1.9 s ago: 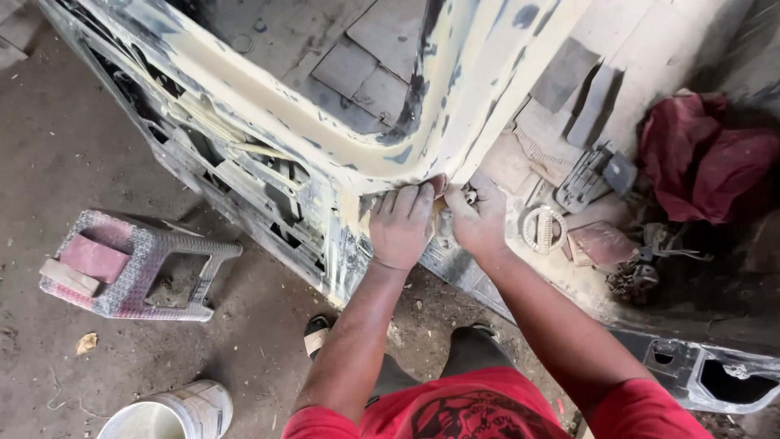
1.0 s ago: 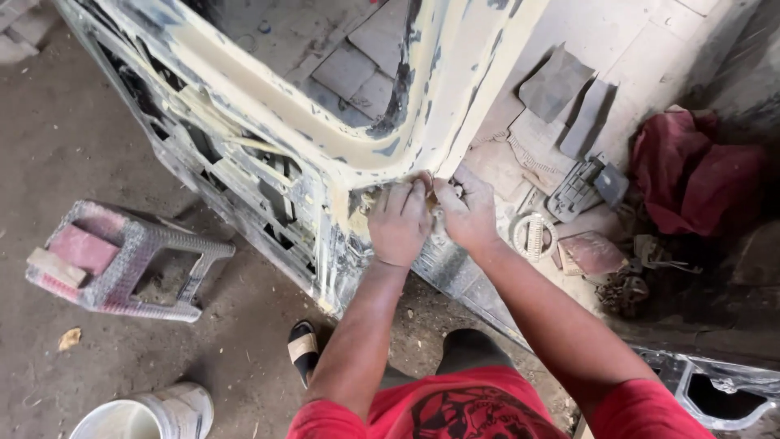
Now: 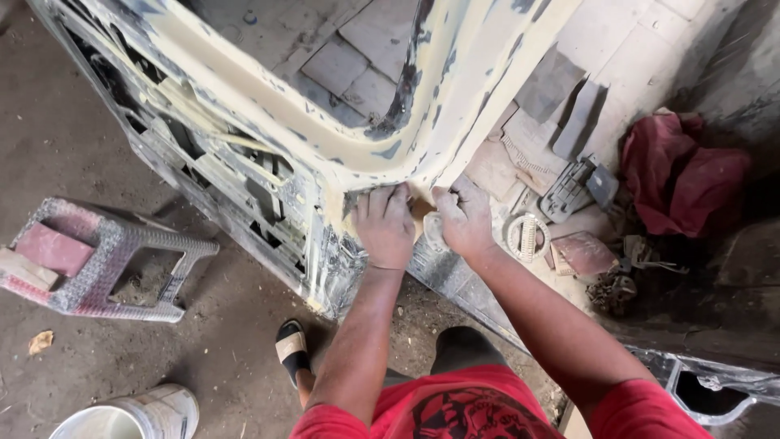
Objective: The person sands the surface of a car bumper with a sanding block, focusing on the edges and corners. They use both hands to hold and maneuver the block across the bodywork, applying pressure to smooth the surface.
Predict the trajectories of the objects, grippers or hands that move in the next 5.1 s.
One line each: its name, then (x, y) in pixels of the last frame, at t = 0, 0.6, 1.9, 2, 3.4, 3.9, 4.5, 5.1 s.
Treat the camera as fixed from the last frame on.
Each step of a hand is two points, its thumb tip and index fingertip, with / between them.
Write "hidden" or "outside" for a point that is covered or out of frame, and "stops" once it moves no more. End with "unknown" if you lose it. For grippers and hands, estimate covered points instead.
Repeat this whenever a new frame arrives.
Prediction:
small reddish sandpaper piece: (403, 193) (409, 194) (401, 190) (402, 194) (406, 183) (405, 180) (414, 171) (407, 167)
dusty gray rag: (436, 227) (434, 229) (424, 226) (425, 227) (424, 225) (424, 226) (423, 227) (421, 219)
left hand: (401, 197)/(402, 185) (415, 194)/(410, 187) (419, 199)/(411, 187) (419, 203)/(399, 198) (405, 187)/(402, 176) (398, 180)/(390, 185) (409, 181)/(403, 182) (404, 174)/(394, 175)
right hand: (442, 189)/(433, 180) (438, 189)/(428, 177) (434, 185)/(423, 178) (436, 183)/(424, 175) (446, 175)/(425, 187) (442, 172)/(417, 189) stops

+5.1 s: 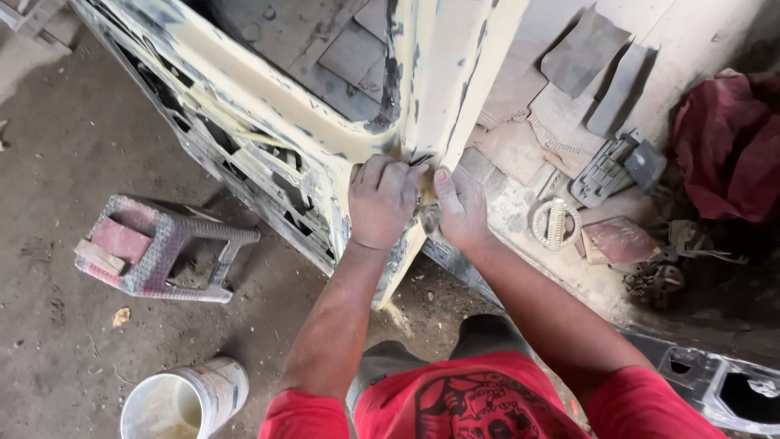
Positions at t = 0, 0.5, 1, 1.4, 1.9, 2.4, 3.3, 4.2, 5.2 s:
small reddish sandpaper piece: (417, 163) (411, 171) (396, 191) (414, 166) (396, 182) (403, 177) (408, 166) (413, 171) (416, 157)
left hand: (415, 171)/(403, 173) (411, 168)/(399, 178) (399, 181)/(389, 179) (412, 168)/(400, 172) (402, 172)/(391, 173) (407, 173)/(398, 172) (412, 161)/(396, 164) (412, 170)/(400, 173) (419, 155)/(402, 157)
right hand: (443, 171)/(423, 184) (445, 169)/(423, 176) (420, 190)/(421, 170) (427, 185)/(422, 178) (449, 173)/(427, 167) (450, 177)/(436, 174) (446, 171)/(429, 174) (451, 167)/(430, 173) (455, 167)/(436, 172)

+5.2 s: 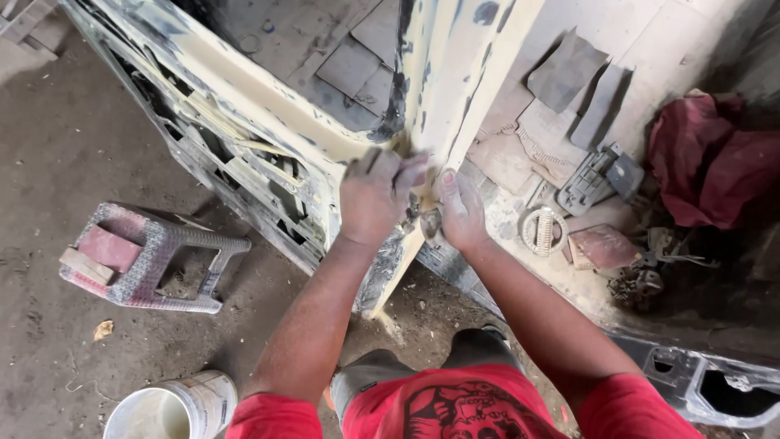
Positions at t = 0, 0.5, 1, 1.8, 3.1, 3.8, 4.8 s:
small reddish sandpaper piece: (413, 169) (388, 193) (409, 178) (401, 185) (403, 193) (408, 188) (427, 182)
left hand: (415, 168)/(399, 169) (394, 188)/(378, 181) (410, 180)/(406, 174) (405, 199)/(391, 184) (406, 198)/(400, 196) (415, 196)/(410, 184) (427, 196)/(429, 172)
right hand: (450, 178)/(432, 184) (448, 175)/(441, 171) (456, 172)/(437, 174) (455, 169)/(431, 177) (451, 169)/(436, 173) (451, 168)/(437, 179) (453, 169)/(438, 170)

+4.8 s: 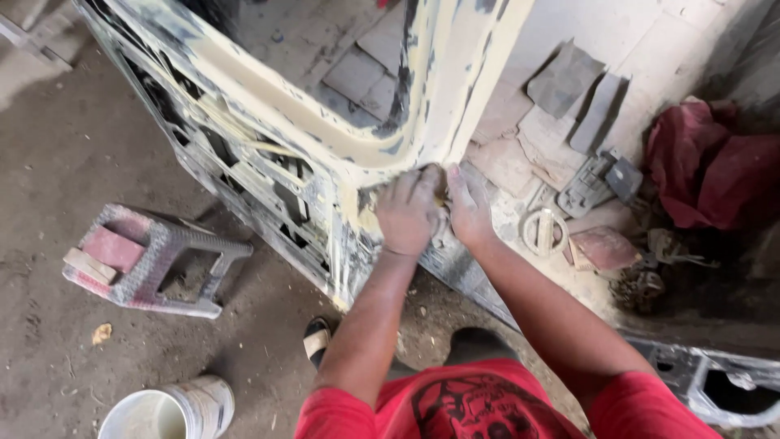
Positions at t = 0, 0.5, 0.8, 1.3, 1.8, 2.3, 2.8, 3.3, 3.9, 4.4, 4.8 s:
small reddish sandpaper piece: (428, 178) (417, 184) (430, 185) (412, 186) (402, 192) (411, 181) (418, 185) (446, 157) (433, 157) (436, 154) (443, 151)
left hand: (427, 193)/(430, 168) (420, 186)/(419, 178) (434, 200)/(437, 182) (419, 187)/(416, 183) (405, 198)/(408, 189) (411, 185)/(414, 176) (425, 196)/(423, 180) (465, 166)/(454, 149) (438, 159)/(426, 165) (440, 151)/(429, 160) (450, 144)/(439, 151)
right hand: (454, 166)/(438, 168) (456, 166)/(438, 169) (458, 165)/(440, 168) (455, 167)/(438, 170) (455, 168)/(436, 168) (460, 166)/(439, 163) (458, 167)/(441, 162) (463, 174)/(454, 164) (474, 155)/(447, 164) (471, 153)/(447, 165) (472, 152)/(451, 171)

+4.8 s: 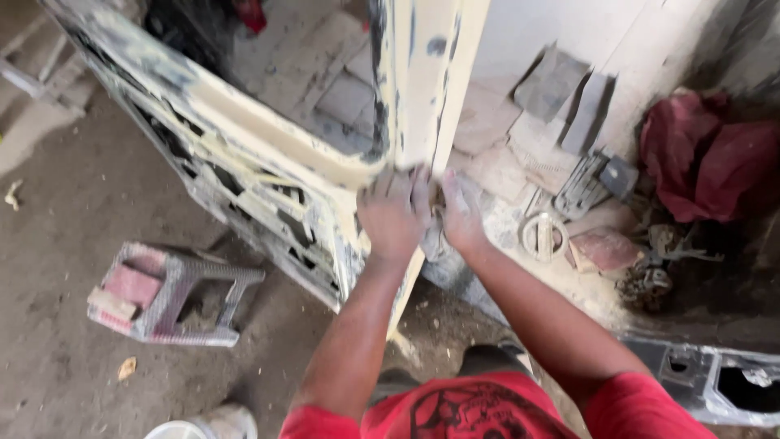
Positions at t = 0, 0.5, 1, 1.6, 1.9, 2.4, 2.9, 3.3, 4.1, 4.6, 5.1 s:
small reddish sandpaper piece: (417, 177) (423, 166) (424, 151) (420, 157) (420, 155) (423, 148) (415, 166) (420, 146) (398, 196) (384, 194) (365, 195)
dusty gray rag: (435, 234) (437, 239) (434, 239) (431, 237) (430, 234) (430, 233) (430, 233) (429, 237) (450, 198) (459, 142) (416, 96)
left hand: (422, 170)/(414, 177) (429, 165)/(420, 175) (429, 153)/(422, 163) (426, 159)/(416, 172) (421, 155)/(410, 175) (427, 150)/(415, 166) (420, 165)/(405, 179) (422, 153)/(411, 164) (401, 192)/(396, 203) (381, 185)/(382, 182) (362, 186)/(364, 180)
right hand: (450, 172)/(433, 191) (449, 170)/(433, 187) (448, 171)/(428, 191) (450, 167)/(431, 187) (446, 169)/(432, 192) (449, 171)/(429, 186) (448, 173)/(429, 189) (447, 170)/(433, 194) (464, 149)/(469, 151) (397, 173)/(400, 143) (399, 115)/(384, 108)

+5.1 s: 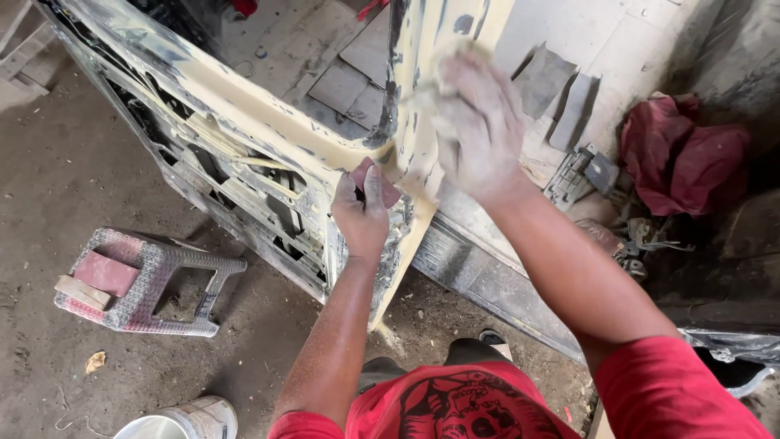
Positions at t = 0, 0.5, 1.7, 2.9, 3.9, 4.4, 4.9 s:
small reddish sandpaper piece: (375, 183) (351, 190) (344, 198) (349, 203) (416, 196) (425, 189) (435, 157)
dusty gray rag: (448, 79) (423, 214) (425, 190) (414, 198) (459, 216) stops
left hand: (374, 173)/(375, 168) (349, 181)/(348, 172) (345, 191)/(343, 180) (352, 196)/(350, 186) (419, 191)/(413, 199) (424, 182)/(409, 182) (440, 153)/(424, 155)
right hand: (427, 99)/(419, 89) (420, 234)/(403, 223) (418, 211)/(403, 201) (423, 230)/(417, 220) (453, 218)/(445, 216) stops

